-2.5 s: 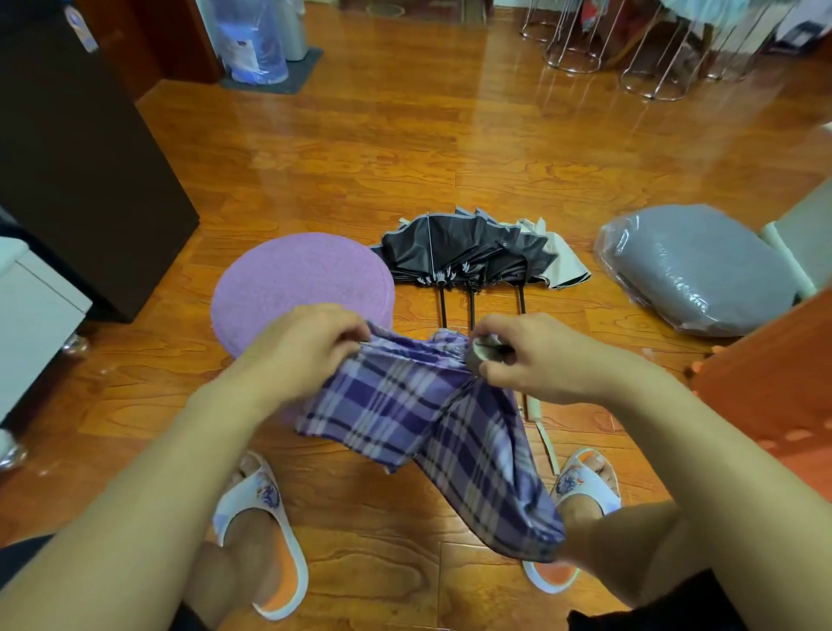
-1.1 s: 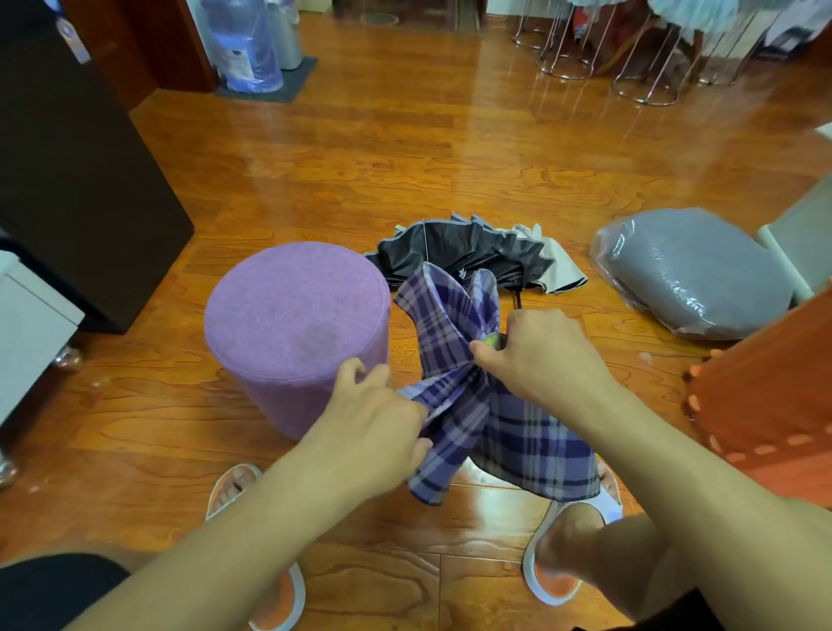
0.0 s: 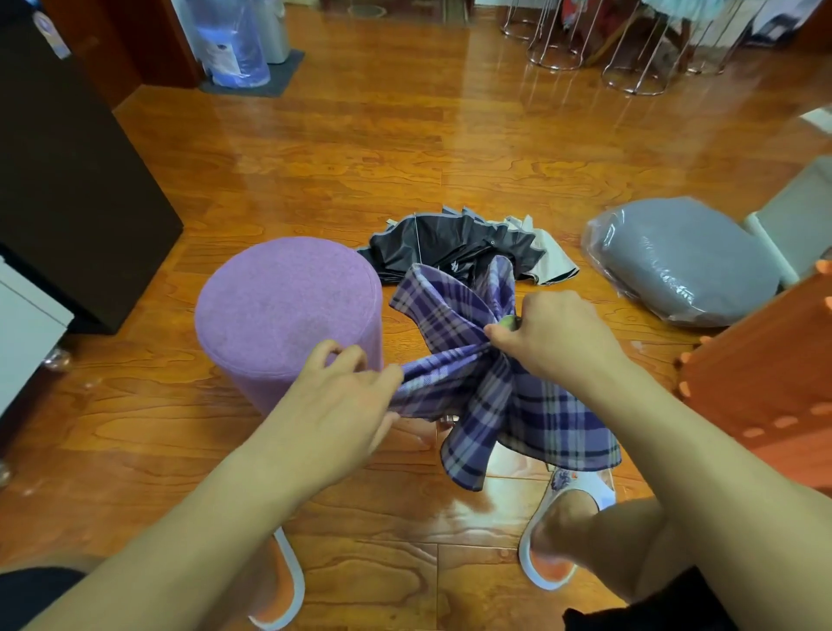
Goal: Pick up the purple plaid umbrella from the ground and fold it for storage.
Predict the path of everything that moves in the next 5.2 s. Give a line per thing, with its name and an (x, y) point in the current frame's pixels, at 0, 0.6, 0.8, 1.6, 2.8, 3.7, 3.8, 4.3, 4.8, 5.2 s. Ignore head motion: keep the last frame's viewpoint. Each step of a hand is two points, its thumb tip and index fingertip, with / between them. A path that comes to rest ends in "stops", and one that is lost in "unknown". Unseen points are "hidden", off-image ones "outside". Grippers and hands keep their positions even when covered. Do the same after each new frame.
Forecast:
purple plaid umbrella: (498, 377) (481, 374) (484, 379) (507, 388) (499, 398) (491, 392) (489, 389) (484, 394) (485, 395) (469, 404)
left hand: (391, 414)/(381, 396) (367, 363)/(372, 364) (385, 372)/(370, 282) (434, 442)/(450, 387) (371, 370)/(375, 357) (378, 390)/(391, 371) (392, 402)/(394, 385) (395, 417)/(376, 422) (393, 413)/(377, 408) (370, 364)/(384, 345)
right hand: (490, 321)/(537, 338) (485, 317)/(531, 334) (492, 314)/(532, 331) (504, 330)/(543, 336) (512, 326)/(546, 345) (500, 340)/(533, 346) (500, 341)/(531, 345) (496, 348)/(526, 346) (496, 351)/(525, 349) (495, 357)/(497, 348)

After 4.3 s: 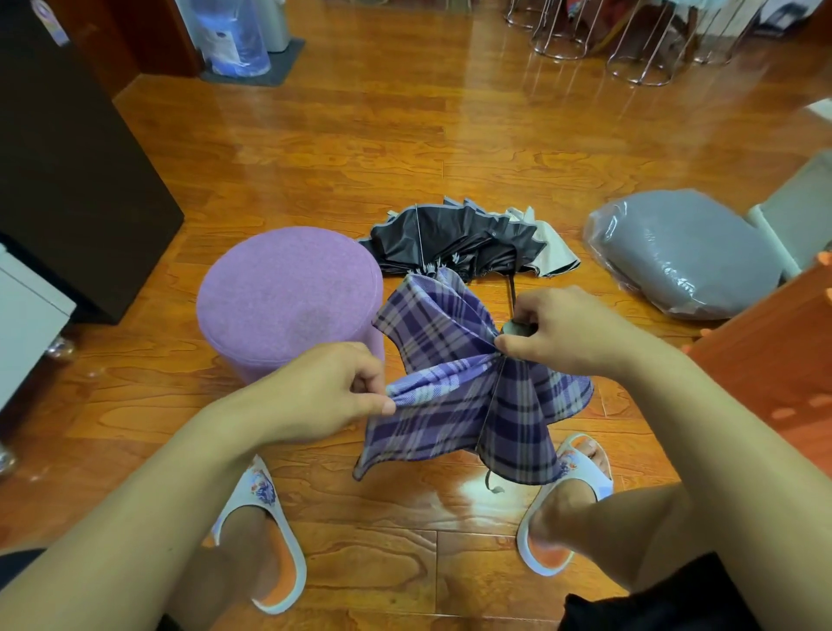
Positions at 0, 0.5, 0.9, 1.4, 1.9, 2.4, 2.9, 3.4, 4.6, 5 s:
purple plaid umbrella: (484, 381) (484, 383) (469, 391) (460, 403) (494, 410) (457, 413) (492, 385) (478, 416) (486, 388) (475, 400)
left hand: (395, 403)/(376, 408) (393, 400)/(378, 394) (371, 351)/(385, 332) (329, 324)/(334, 323) (484, 430)/(444, 358) (445, 375)/(444, 349) (375, 348)/(378, 323) (430, 391)/(446, 352) (372, 369)/(383, 359) (335, 364)/(376, 364)
right hand: (496, 337)/(526, 335) (496, 339)/(524, 338) (495, 345)/(497, 336) (483, 343)/(487, 350) (495, 314)/(532, 338) (435, 321)/(454, 329) (478, 321)/(496, 307) (461, 327)/(476, 318) (506, 316)/(488, 304) (500, 344)/(492, 333)

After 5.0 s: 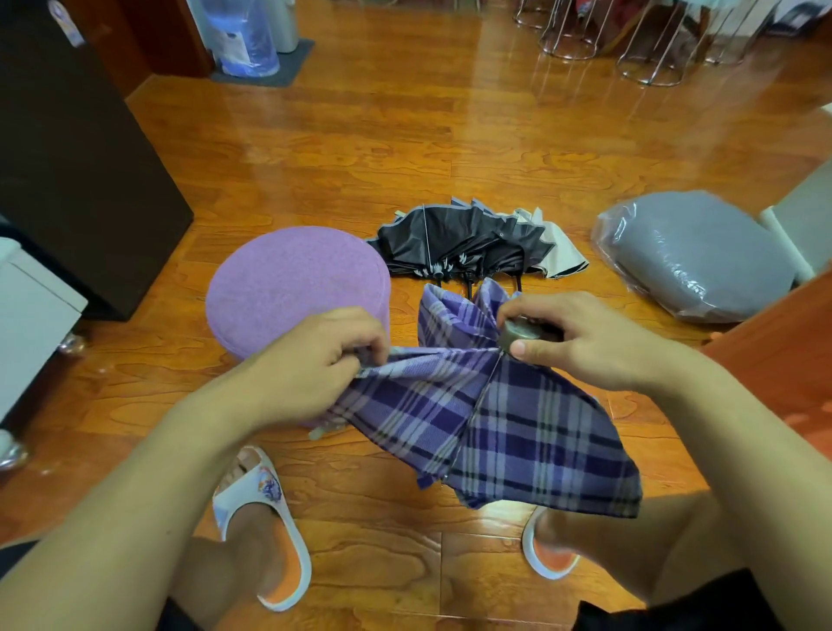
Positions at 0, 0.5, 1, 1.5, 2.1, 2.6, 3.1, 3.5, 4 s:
purple plaid umbrella: (484, 401) (471, 416) (446, 407) (449, 414) (473, 419) (453, 419) (449, 453) (508, 420) (509, 426)
left hand: (343, 363)/(384, 364) (353, 391)/(347, 400) (335, 370)/(332, 365) (334, 368)/(335, 342) (360, 445)/(378, 376) (352, 343)/(354, 360) (365, 336)/(355, 323) (452, 423)/(442, 394) (401, 428)/(466, 383)
right hand: (509, 345)/(500, 334) (498, 370)/(483, 351) (492, 386)/(473, 365) (495, 392)/(472, 371) (515, 366)/(490, 357) (503, 393)/(476, 382) (475, 403)/(465, 392) (501, 338)/(542, 349) (505, 335)/(547, 349)

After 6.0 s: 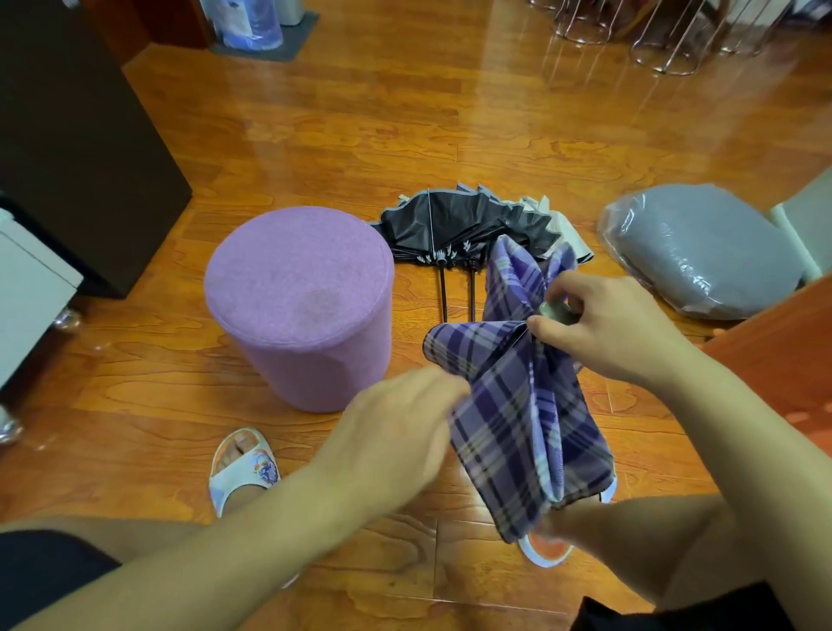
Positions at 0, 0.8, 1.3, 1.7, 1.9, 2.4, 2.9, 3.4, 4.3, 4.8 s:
purple plaid umbrella: (526, 384) (496, 409) (476, 453) (459, 428) (471, 435) (485, 437) (487, 427) (466, 436) stops
left hand: (438, 416)/(462, 396) (381, 336)/(392, 333) (382, 318)/(394, 321) (390, 327)/(402, 331) (388, 318)/(403, 319) (458, 438)/(453, 377) (445, 468)/(457, 392) (428, 416)/(446, 333) (429, 420)/(469, 383) (430, 367)/(462, 327)
right hand: (529, 318)/(551, 312) (502, 351)/(527, 340) (486, 391)/(518, 388) (490, 353)/(535, 378) (475, 367)/(525, 374) (493, 348)/(554, 366) (499, 361)/(554, 365) (491, 380)/(536, 378) (489, 362)/(537, 367) (487, 373)/(526, 374)

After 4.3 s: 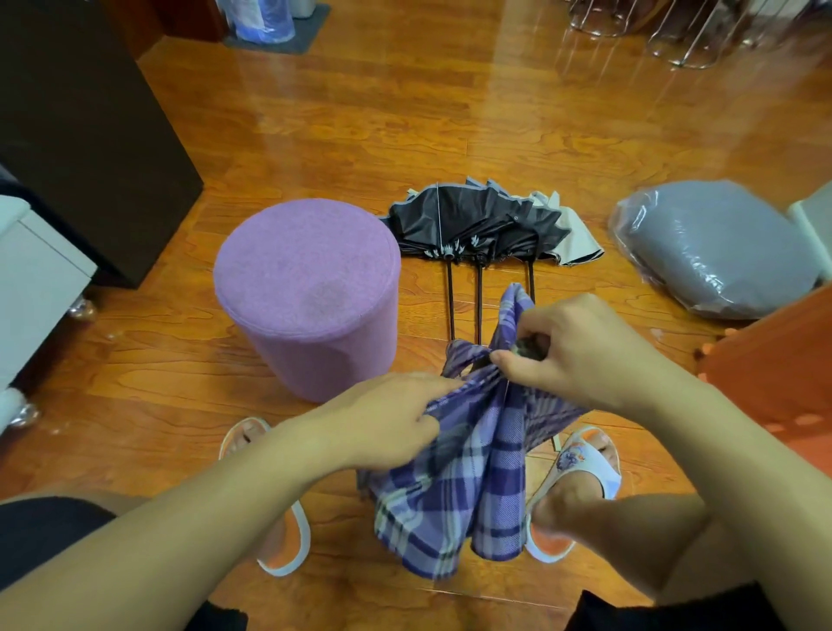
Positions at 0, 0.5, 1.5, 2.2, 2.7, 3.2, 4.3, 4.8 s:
purple plaid umbrella: (478, 429) (473, 432) (449, 452) (486, 414) (488, 386) (484, 397) (492, 366) (492, 368)
left hand: (431, 412)/(472, 375) (433, 359)/(467, 320) (409, 336)/(421, 344) (472, 417)/(446, 368) (376, 383)/(393, 379) (435, 416)/(460, 381) (391, 368)/(385, 382) (372, 352)/(374, 341)
right hand: (492, 354)/(540, 360) (490, 365)/(529, 367) (456, 420)/(483, 397) (497, 331)/(532, 355) (517, 315)/(557, 344) (498, 326)/(545, 353) (532, 294)/(564, 328) (535, 295)/(568, 322)

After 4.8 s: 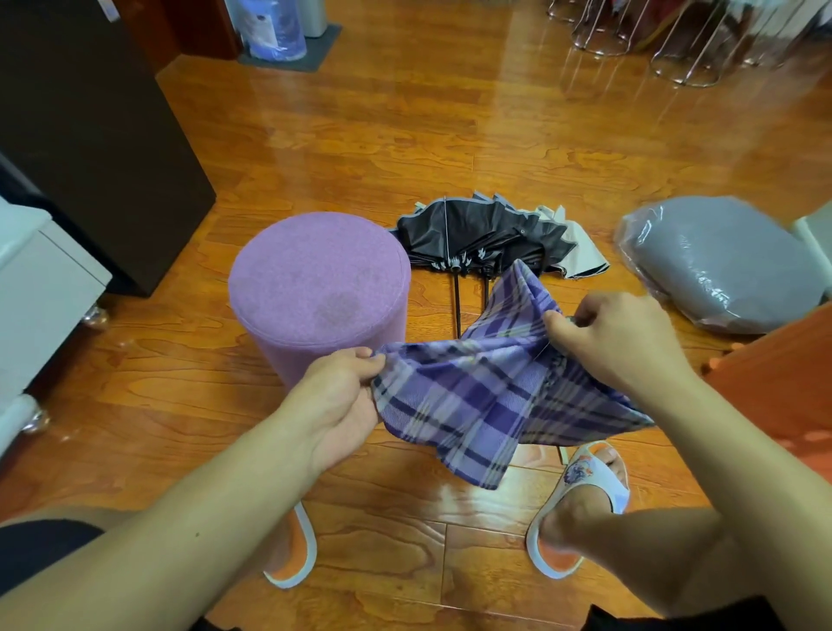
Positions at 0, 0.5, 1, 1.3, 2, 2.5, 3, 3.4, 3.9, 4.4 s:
purple plaid umbrella: (504, 380) (511, 369) (485, 386) (482, 398) (479, 392) (494, 391) (487, 381) (504, 391) (428, 394) (501, 369)
left hand: (386, 363)/(389, 353) (371, 352)/(368, 341) (440, 390)/(440, 357) (422, 370)/(434, 355) (376, 350)/(409, 354) (422, 404)/(400, 410) (399, 356)/(406, 358) (502, 381)/(484, 322) (473, 346)/(468, 337) (467, 404)/(434, 366)
right hand: (547, 309)/(579, 336) (546, 307)/(580, 334) (505, 334)/(544, 345) (508, 347)/(557, 354) (503, 348)/(545, 353) (512, 340)/(557, 350) (519, 323)/(563, 340) (502, 312)/(543, 331) (453, 336)/(487, 326) (499, 306)/(533, 310)

